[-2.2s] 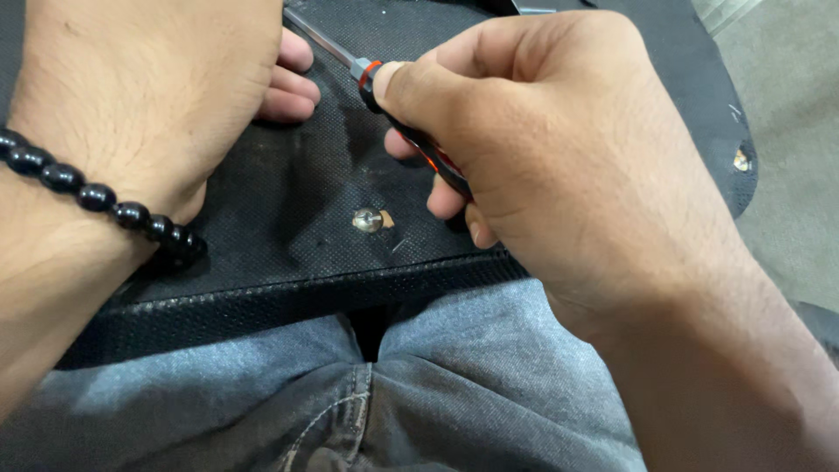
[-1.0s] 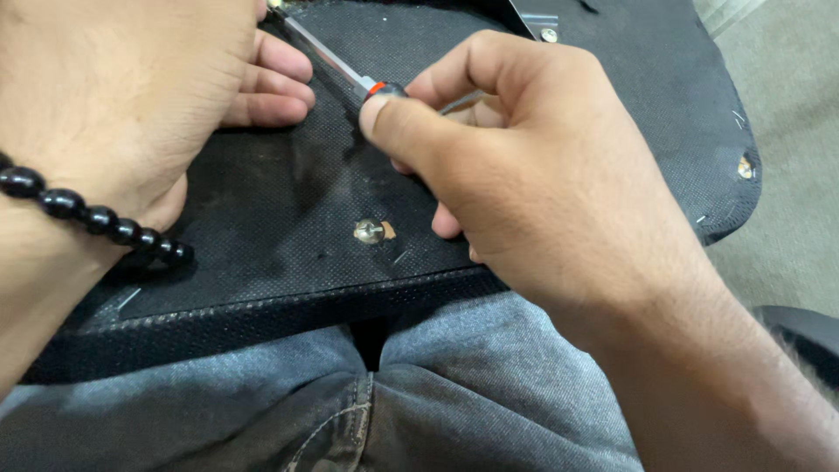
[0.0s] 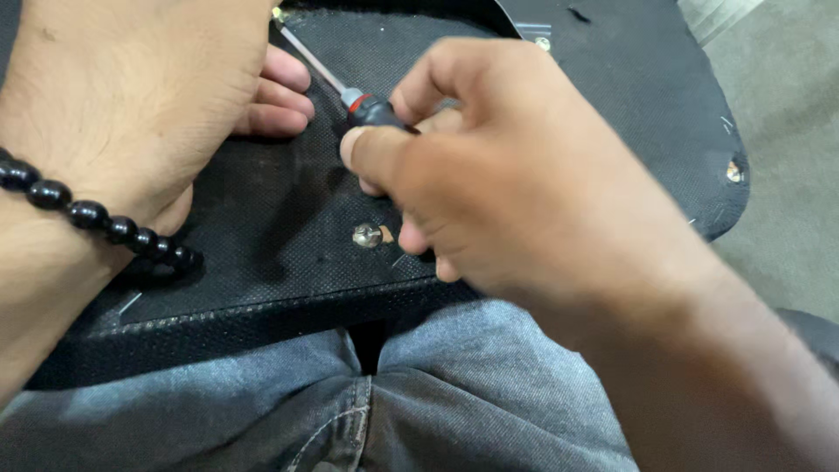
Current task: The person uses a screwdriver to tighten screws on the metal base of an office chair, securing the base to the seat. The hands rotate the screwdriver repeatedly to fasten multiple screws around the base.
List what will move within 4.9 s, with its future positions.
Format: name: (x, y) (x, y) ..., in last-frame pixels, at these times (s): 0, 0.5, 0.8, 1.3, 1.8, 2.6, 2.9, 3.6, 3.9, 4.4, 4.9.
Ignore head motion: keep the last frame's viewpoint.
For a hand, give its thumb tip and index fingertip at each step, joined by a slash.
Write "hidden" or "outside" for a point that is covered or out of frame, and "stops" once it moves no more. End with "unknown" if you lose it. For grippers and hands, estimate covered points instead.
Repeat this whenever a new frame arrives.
red and black screwdriver: (372, 115) (495, 105) (394, 100) (440, 114) (436, 103) (428, 111) (419, 119) (402, 153) (385, 158) (376, 159) (388, 124)
left hand: (237, 23)/(283, 64) (248, 1)/(288, 51) (279, 8)/(282, 29) outside/(304, 44) (246, 47)/(286, 90) outside/(278, 42) outside/(303, 30) outside/(307, 26) outside/(301, 5) outside outside
right hand: (355, 143)/(379, 171) (496, 41)/(425, 65) (456, 70)/(366, 112) (436, 65)/(403, 144) (418, 128)/(429, 108) (427, 52)/(412, 88) (397, 2)/(381, 91) (385, 93)/(371, 151) (358, 67)/(357, 172) (346, 64)/(329, 154) (440, 7)/(369, 103)

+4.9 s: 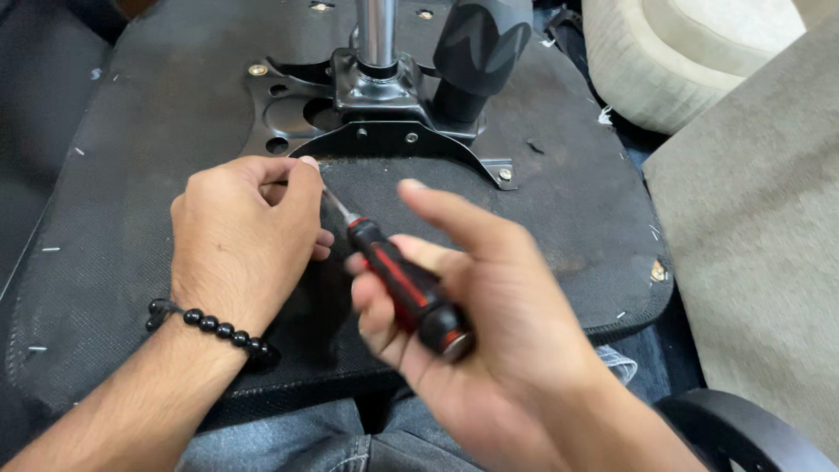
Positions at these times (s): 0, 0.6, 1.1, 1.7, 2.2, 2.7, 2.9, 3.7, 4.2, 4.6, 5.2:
red and black screwdriver: (391, 270) (397, 266) (390, 253) (388, 253) (396, 259) (411, 246) (413, 242) (388, 247) (391, 247) (393, 261) (378, 270)
left hand: (311, 164)/(311, 175) (313, 166)/(307, 171) (312, 159)/(312, 184) (309, 173)/(312, 179) (311, 180)/(315, 179) (311, 175)/(313, 171) (308, 173)/(315, 181) (312, 176)/(313, 182) (328, 177)/(304, 163) stops
right hand: (418, 201)/(378, 255) (446, 270)/(420, 291) (413, 263)/(387, 305) (424, 262)/(413, 308) (378, 287)/(410, 265) (425, 244)/(401, 286) (415, 279)/(418, 263) (387, 253)/(373, 281) (380, 255)/(411, 265) (402, 229)/(364, 269) (378, 244)/(363, 300)

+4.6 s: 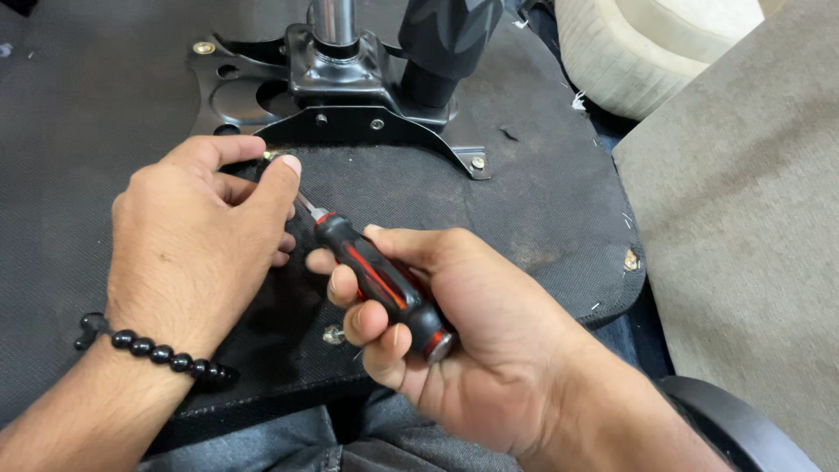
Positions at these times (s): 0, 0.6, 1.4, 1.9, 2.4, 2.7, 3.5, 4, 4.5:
red and black screwdriver: (359, 257) (344, 266) (338, 231) (354, 260) (361, 267) (361, 273) (380, 248) (376, 256) (372, 255)
left hand: (290, 164)/(258, 148) (289, 163)/(259, 145) (289, 160)/(259, 152) (281, 157)/(260, 157) (284, 163)/(259, 165) (289, 160)/(259, 163) (301, 165)/(260, 154) (298, 174)/(260, 159) (287, 171)/(269, 166)
right hand: (369, 221)/(326, 267) (343, 238)/(328, 299) (319, 244)/(361, 275) (347, 203)/(304, 272) (346, 291)/(369, 254) (348, 298)/(373, 245) (363, 245)/(382, 253) (357, 242)/(374, 245) (365, 217)/(369, 290)

